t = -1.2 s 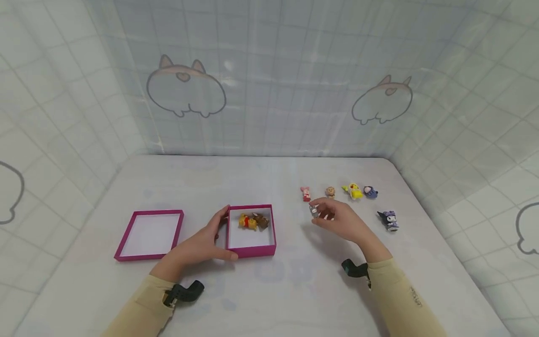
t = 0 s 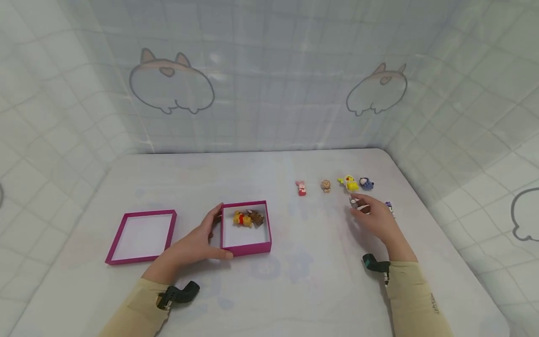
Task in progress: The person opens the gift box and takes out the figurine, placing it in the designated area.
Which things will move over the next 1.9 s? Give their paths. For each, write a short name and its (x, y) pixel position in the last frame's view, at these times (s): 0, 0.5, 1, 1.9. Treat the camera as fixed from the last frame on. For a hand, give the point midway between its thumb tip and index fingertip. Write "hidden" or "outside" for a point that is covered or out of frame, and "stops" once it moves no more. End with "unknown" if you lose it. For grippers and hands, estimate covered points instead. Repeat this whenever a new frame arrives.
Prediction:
small gray and white figurine: (354, 201) (357, 209) (363, 210) (362, 210)
right hand: (341, 204) (344, 212) (350, 213) unknown

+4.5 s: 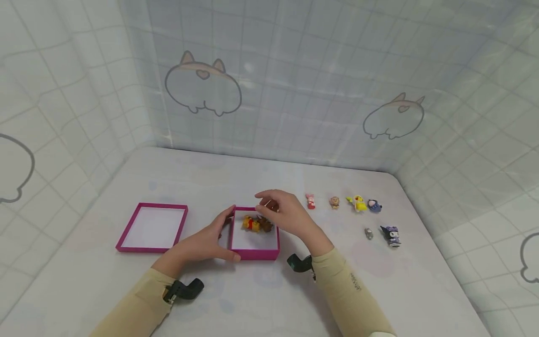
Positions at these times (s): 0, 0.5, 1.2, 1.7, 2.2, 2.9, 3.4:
Winnie the Pooh figurine: (252, 224) (252, 224) (249, 224) (249, 233) (247, 235) (254, 224) hidden
right hand: (244, 205) (239, 220) (237, 227) (237, 229) (234, 240) (240, 225) unknown

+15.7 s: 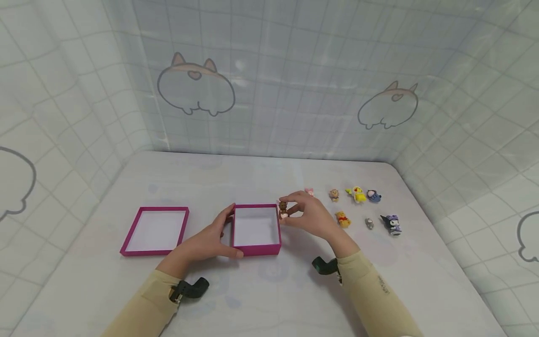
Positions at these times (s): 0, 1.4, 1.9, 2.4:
dark brown animal figurine: (283, 211) (313, 213) (314, 216) hidden
right hand: (268, 213) (300, 214) (301, 218) unknown

